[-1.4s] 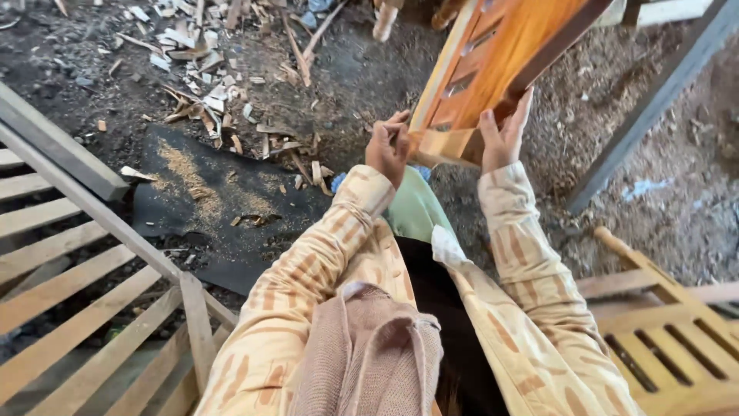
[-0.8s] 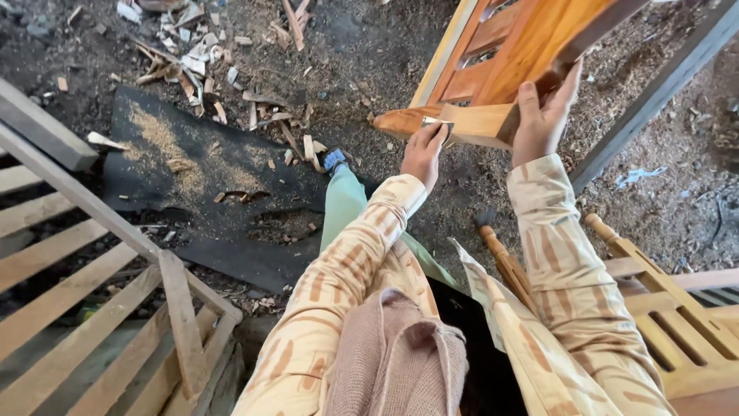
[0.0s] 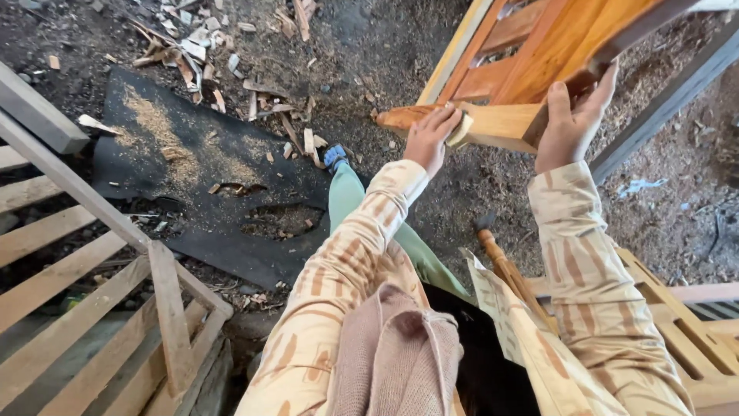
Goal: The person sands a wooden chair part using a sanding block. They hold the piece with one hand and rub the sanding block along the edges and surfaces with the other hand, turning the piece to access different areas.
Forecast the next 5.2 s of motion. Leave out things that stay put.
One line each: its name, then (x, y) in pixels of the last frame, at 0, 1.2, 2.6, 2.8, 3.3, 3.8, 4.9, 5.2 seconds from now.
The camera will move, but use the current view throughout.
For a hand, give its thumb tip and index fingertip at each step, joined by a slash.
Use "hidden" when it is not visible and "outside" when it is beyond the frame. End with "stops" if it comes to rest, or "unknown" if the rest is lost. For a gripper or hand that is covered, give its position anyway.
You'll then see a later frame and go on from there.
varnished orange wooden chair panel: (527, 64) (554, 68) (548, 44) (542, 56) (536, 59) (541, 54) (537, 45) (539, 41)
small sanding block: (458, 127) (475, 125) (464, 129) (458, 123) (481, 122) (486, 128) (493, 129) (460, 91)
left hand: (448, 148)/(463, 118) (470, 130)/(495, 107) (453, 123)/(483, 114) (448, 118)/(478, 113) (463, 130)/(503, 109) (474, 136)/(504, 106) (479, 142)/(505, 104) (458, 100)/(469, 86)
right hand: (559, 90)/(612, 63) (571, 95)/(626, 69) (576, 112)/(563, 117) (577, 117)/(564, 127) (588, 114)/(574, 126) (590, 115)/(573, 127) (588, 109)/(568, 114) (589, 106)/(567, 112)

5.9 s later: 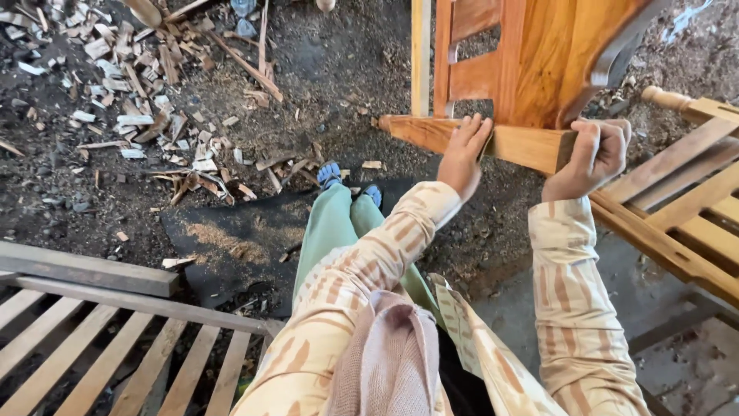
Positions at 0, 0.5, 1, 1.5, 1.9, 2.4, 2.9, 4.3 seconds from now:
varnished orange wooden chair panel: (520, 72) (514, 74) (507, 71) (512, 69) (516, 71) (505, 54) (503, 53) (503, 42)
small sanding block: (484, 139) (495, 141) (463, 133) (472, 139) (476, 137) (465, 138) (460, 134) (467, 133)
left hand: (477, 152)/(497, 123) (489, 149)/(506, 124) (451, 145)/(474, 122) (467, 140)/(483, 122) (471, 133)/(493, 117) (462, 142)/(484, 125) (452, 138)/(481, 119) (460, 132)/(483, 120)
right hand: (594, 125)/(575, 132) (591, 126)/(572, 133) (588, 130)/(570, 135) (594, 129)/(576, 134) (597, 123)/(581, 131) (578, 123)/(574, 123) (558, 110)/(563, 119) (557, 117)/(564, 110)

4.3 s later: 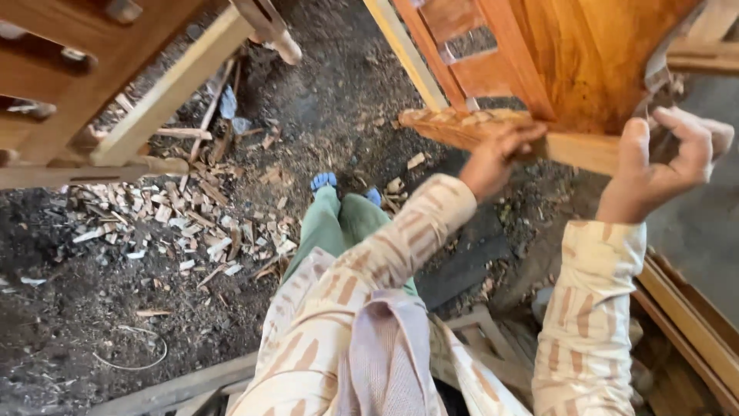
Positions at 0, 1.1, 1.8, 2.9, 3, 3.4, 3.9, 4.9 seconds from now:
varnished orange wooden chair panel: (533, 72) (518, 75) (512, 83) (504, 83) (502, 82) (502, 75) (504, 79) (498, 83)
small sanding block: (528, 147) (502, 161) (490, 158) (464, 144) (480, 144) (489, 144) (477, 132) (485, 138)
left hand: (520, 148)/(539, 128) (500, 155)/(516, 148) (491, 155)/(506, 144) (459, 149)/(477, 140) (474, 139)/(485, 143) (484, 141)/(496, 142) (475, 133)/(489, 140) (485, 138)/(491, 139)
right hand: (647, 125)/(655, 120) (593, 162)/(605, 155) (591, 163)/(603, 159) (599, 179)/(609, 163) (598, 181)/(606, 167) (603, 171)/(608, 161) (604, 173)/(605, 161) (602, 174)/(602, 162)

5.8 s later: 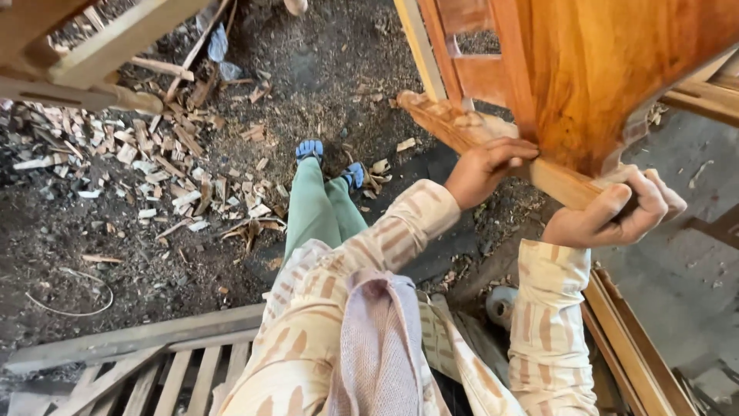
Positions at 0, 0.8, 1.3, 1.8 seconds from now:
varnished orange wooden chair panel: (537, 81) (546, 63) (545, 58) (546, 69)
small sanding block: (517, 161) (475, 127) (476, 125) (502, 144)
left hand: (514, 163)/(529, 152) (474, 130)/(483, 133) (480, 128)/(481, 114) (494, 145)/(509, 137)

